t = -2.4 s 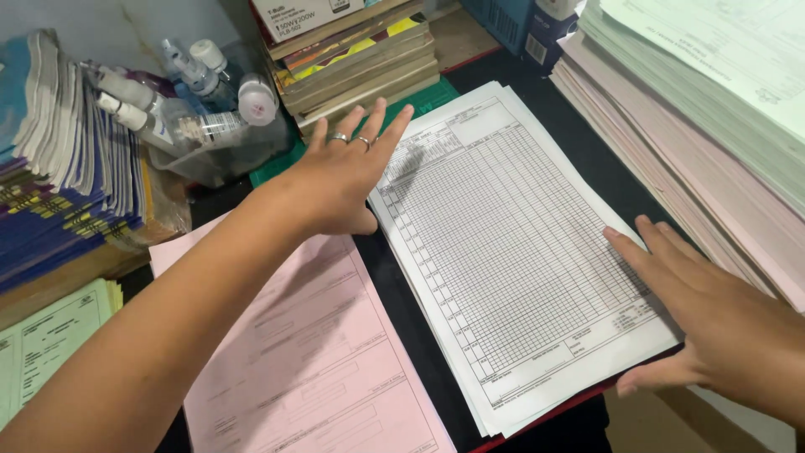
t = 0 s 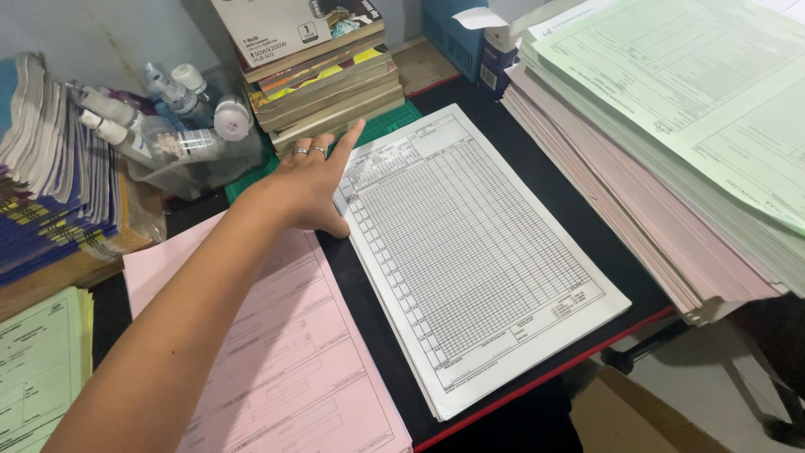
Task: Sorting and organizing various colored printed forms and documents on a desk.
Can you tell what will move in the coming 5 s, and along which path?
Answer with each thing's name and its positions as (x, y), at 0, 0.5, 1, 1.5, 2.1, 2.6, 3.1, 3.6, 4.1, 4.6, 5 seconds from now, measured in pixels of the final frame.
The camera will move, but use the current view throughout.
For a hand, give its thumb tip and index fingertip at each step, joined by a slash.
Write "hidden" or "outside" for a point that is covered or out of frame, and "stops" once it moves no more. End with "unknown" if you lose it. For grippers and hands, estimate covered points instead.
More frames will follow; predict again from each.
green form with dense printed tables: (689, 88) (537, 167) (387, 245) (238, 323) outside outside outside outside outside outside outside
white grid timesheet form: (475, 254) (475, 254) (359, 285) stops
left hand: (344, 233)/(356, 124) (342, 232)/(353, 123) (374, 223)/(384, 169) (137, 372)/(156, 330) outside outside outside outside outside outside outside

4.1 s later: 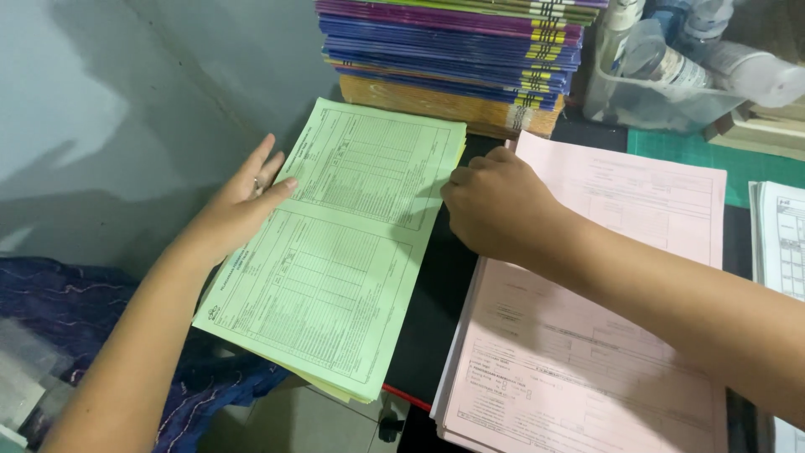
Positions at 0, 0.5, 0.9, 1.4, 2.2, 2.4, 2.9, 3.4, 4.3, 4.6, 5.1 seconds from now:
green form with dense printed tables: (337, 237) (340, 233) (341, 236) (354, 239) stops
left hand: (294, 188)/(265, 140) (190, 265)/(214, 223) (209, 275)/(221, 229) (408, 389)/(377, 297) outside/(545, 434) outside/(549, 437) outside/(550, 426) outside/(551, 304) outside/(591, 325) outside/(596, 334) outside/(599, 341)
right hand: (470, 206)/(464, 206) (446, 330)/(460, 346) (422, 329)/(441, 352) (568, 409)/(562, 349) outside/(708, 424) outside/(704, 419) outside/(713, 426) outside/(703, 393) outside/(700, 401) outside/(702, 407) outside/(691, 410)

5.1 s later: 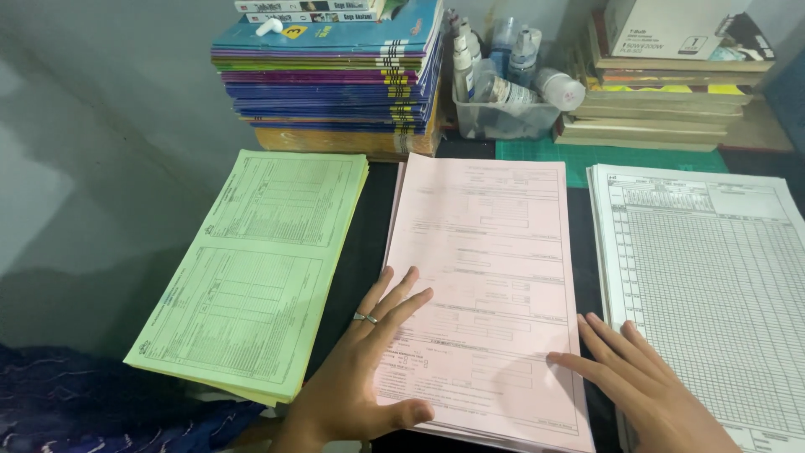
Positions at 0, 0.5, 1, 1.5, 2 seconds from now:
left hand: (434, 417)/(433, 295) (437, 417)/(438, 294) (444, 425)/(443, 300) (453, 423)/(447, 305) (453, 423)/(443, 306)

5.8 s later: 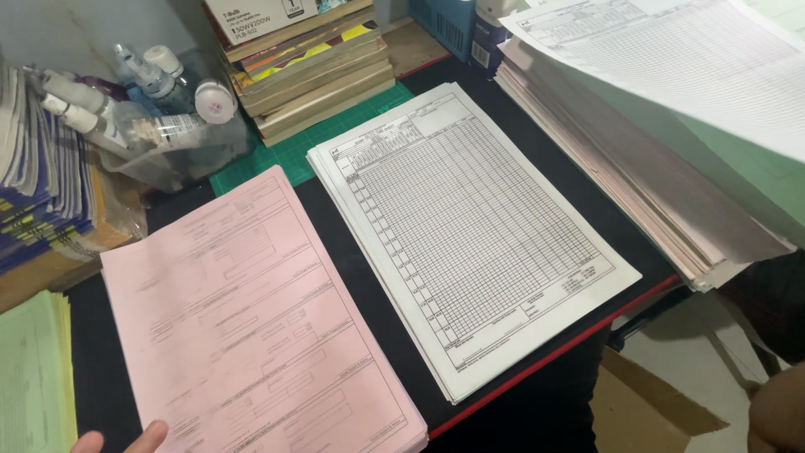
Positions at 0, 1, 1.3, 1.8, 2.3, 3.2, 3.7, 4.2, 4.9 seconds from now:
white grid timesheet form: (692, 63) (479, 220) (475, 219) (477, 214) (490, 231) (474, 234) (474, 236) (470, 251) (464, 236)
left hand: (179, 449)/(183, 399) (312, 180)/(346, 123) (311, 177)/(339, 121) (307, 196)/(337, 123) (343, 216)/(353, 110) (344, 212)/(354, 116) (426, 136)/(436, 107) (461, 107)/(485, 116) (312, 141)/(341, 119)
right hand: (751, 205)/(754, 189) (465, 363)/(430, 339) (485, 335)/(449, 321) (465, 344)/(463, 316) (569, 376)/(569, 218) (552, 347)/(550, 223) (555, 356)/(559, 222) stops

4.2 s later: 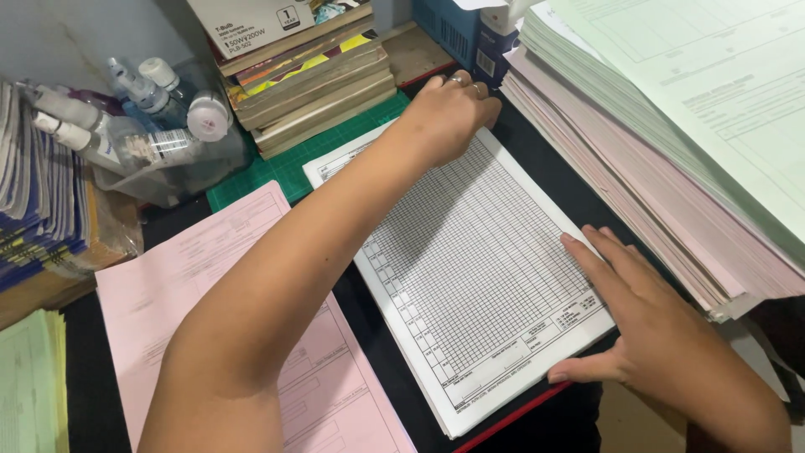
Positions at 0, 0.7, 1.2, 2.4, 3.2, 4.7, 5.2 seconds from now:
green Adaro form with blank columns: (704, 88) (704, 88) (704, 88) (648, 136) (164, 447) outside outside
left hand: (461, 117)/(486, 126) (304, 154)/(336, 130) (309, 200)/(324, 162) (375, 188)/(396, 166) outside outside outside
right hand: (553, 383)/(569, 242) (553, 380)/(565, 244) (551, 380)/(562, 245) (714, 318)/(677, 280) (209, 316)/(198, 201) outside (61, 335)/(83, 330)

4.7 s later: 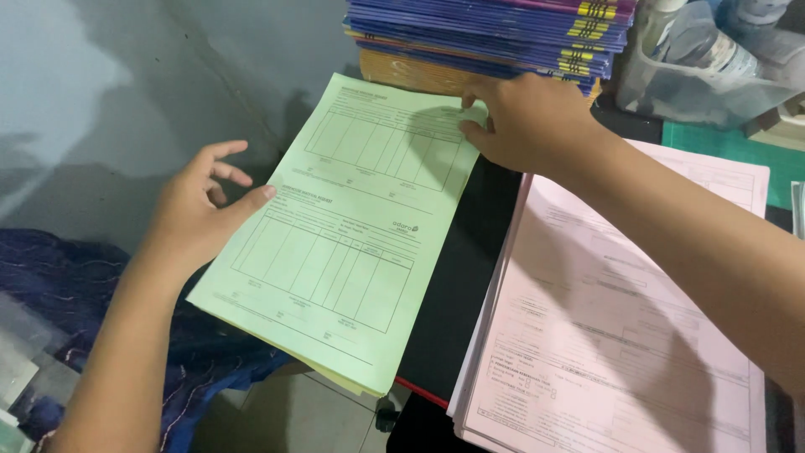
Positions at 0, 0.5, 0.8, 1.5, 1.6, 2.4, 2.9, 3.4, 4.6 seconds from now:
green Adaro form with blank columns: (350, 224) (350, 226) (351, 224) (351, 223) (351, 223) (347, 220) (359, 209) stops
left hand: (268, 193)/(251, 150) (262, 176)/(276, 151) (268, 181)/(277, 145) (269, 189)/(268, 162) (267, 186)/(274, 181) (264, 184)/(270, 180) (403, 300)/(394, 208) outside/(530, 327) (580, 310)/(572, 186)
right hand: (470, 124)/(474, 103) (503, 144)/(509, 153) (497, 146)/(503, 157) (466, 324)/(469, 351) (418, 368)/(456, 382) (392, 393)/(410, 383) (511, 418)/(510, 371) outside/(739, 402) outside/(764, 352)

